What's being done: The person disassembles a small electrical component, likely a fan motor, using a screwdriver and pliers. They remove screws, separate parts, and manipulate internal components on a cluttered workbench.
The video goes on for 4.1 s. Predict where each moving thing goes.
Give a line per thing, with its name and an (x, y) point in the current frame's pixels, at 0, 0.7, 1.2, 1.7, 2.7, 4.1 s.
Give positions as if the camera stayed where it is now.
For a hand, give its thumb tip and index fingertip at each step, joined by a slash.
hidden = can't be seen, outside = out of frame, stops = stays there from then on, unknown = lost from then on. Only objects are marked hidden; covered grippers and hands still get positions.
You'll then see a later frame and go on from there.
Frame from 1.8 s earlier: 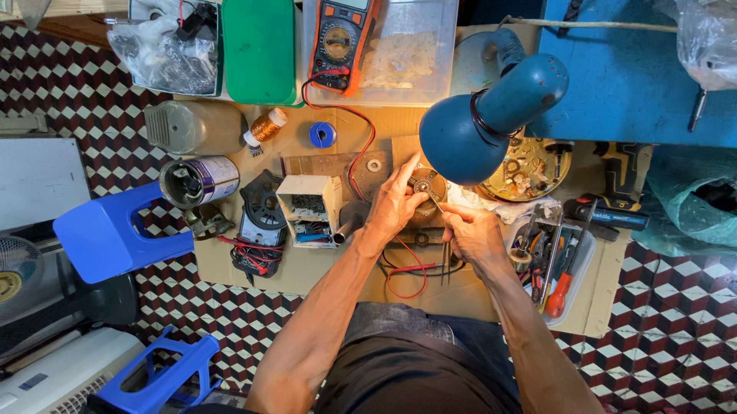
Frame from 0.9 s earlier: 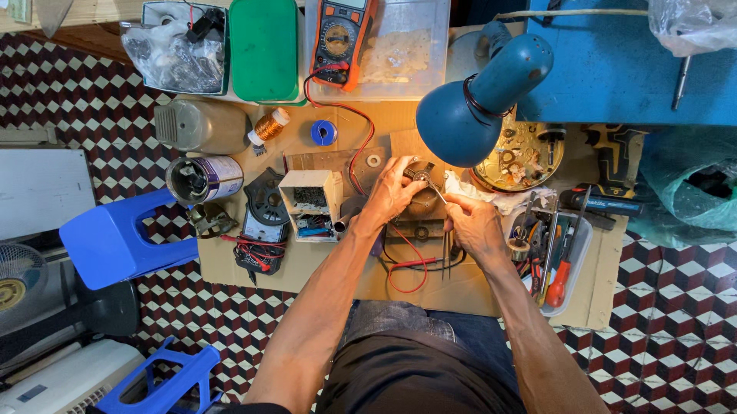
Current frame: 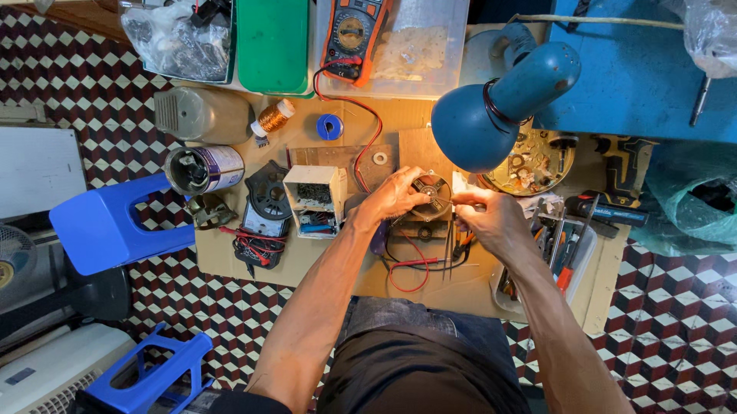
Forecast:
thin metal screwdriver: (458, 205) (456, 191) (456, 186) (457, 184) (459, 212) (444, 208)
left hand: (429, 199)/(432, 179) (433, 205)/(434, 182) (433, 205)/(434, 182) (432, 203)/(432, 183) (431, 187)/(420, 166) (429, 193)/(423, 162)
right hand: (460, 208)/(455, 199) (457, 176)/(469, 176) (462, 162)/(465, 163) (466, 161)/(473, 156) (470, 226)/(469, 211) (456, 220)/(449, 206)

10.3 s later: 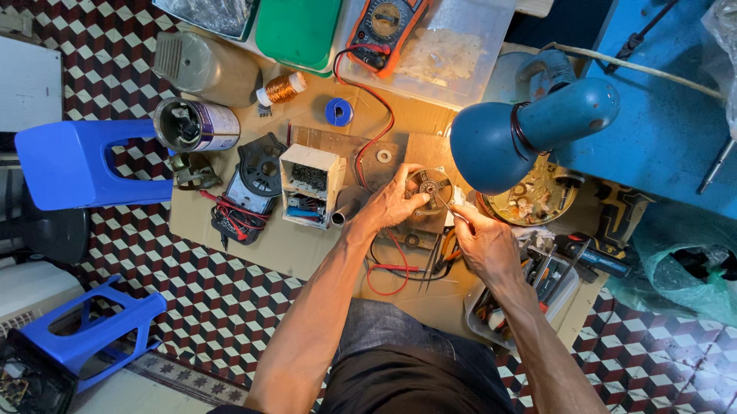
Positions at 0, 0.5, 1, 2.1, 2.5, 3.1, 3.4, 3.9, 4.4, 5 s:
round metal motor end cover: (430, 191) (433, 207) (434, 211) (429, 196) (428, 199) stops
left hand: (425, 197)/(418, 166) (431, 214)/(429, 184) (434, 218)/(437, 185) (423, 199)/(426, 170) (431, 207)/(430, 172) (429, 208)/(428, 179) stops
right hand: (461, 219)/(453, 208) (465, 222)/(467, 211) (466, 195)/(471, 192) (469, 230)/(467, 216) (468, 231)/(460, 213) (463, 236)/(453, 220) (459, 237)/(451, 219) stops

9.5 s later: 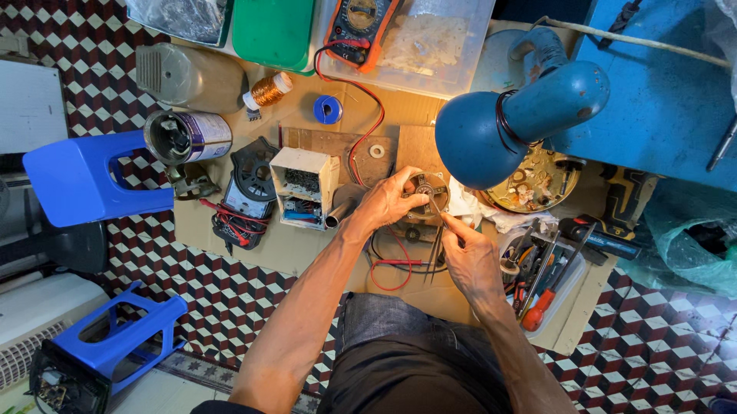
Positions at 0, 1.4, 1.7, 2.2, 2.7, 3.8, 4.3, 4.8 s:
thin metal screwdriver: (439, 212) (440, 212) (444, 210) (443, 207) (445, 199) stops
right hand: (449, 233)/(444, 214) (454, 235)/(446, 215) (457, 232)/(448, 209) (457, 229)/(450, 215) (463, 213)/(453, 197) stops

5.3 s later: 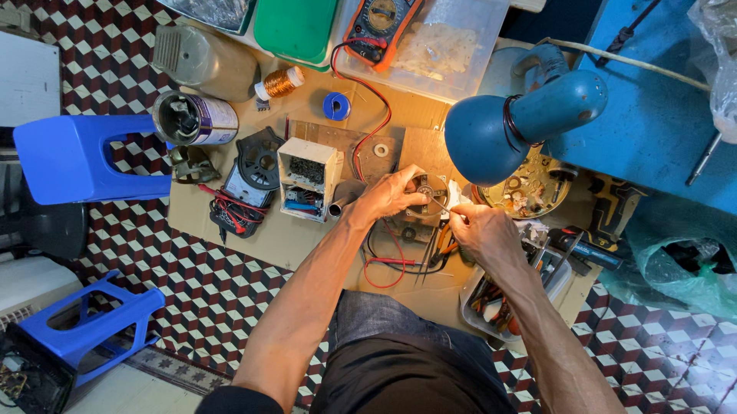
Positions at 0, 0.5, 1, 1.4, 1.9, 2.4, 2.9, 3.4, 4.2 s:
round metal motor end cover: (425, 195) (426, 203) (428, 210) (430, 210) (430, 210) (428, 209) (426, 201) (426, 190) (424, 189)
left hand: (427, 200)/(423, 177) (427, 210)/(425, 185) (428, 219)/(427, 190) (432, 220)/(431, 188) (433, 220)/(431, 188) (434, 219)/(431, 187) (426, 208)/(423, 177) (421, 195)/(418, 143) (423, 189)/(413, 176)
right hand: (456, 217)/(454, 212) (451, 208)/(450, 204) (453, 197)/(459, 193) (450, 193)/(457, 194) (448, 187)/(454, 190) (442, 201)/(452, 201) (462, 225)/(478, 229) (453, 224)/(450, 213) (452, 217)/(447, 208)

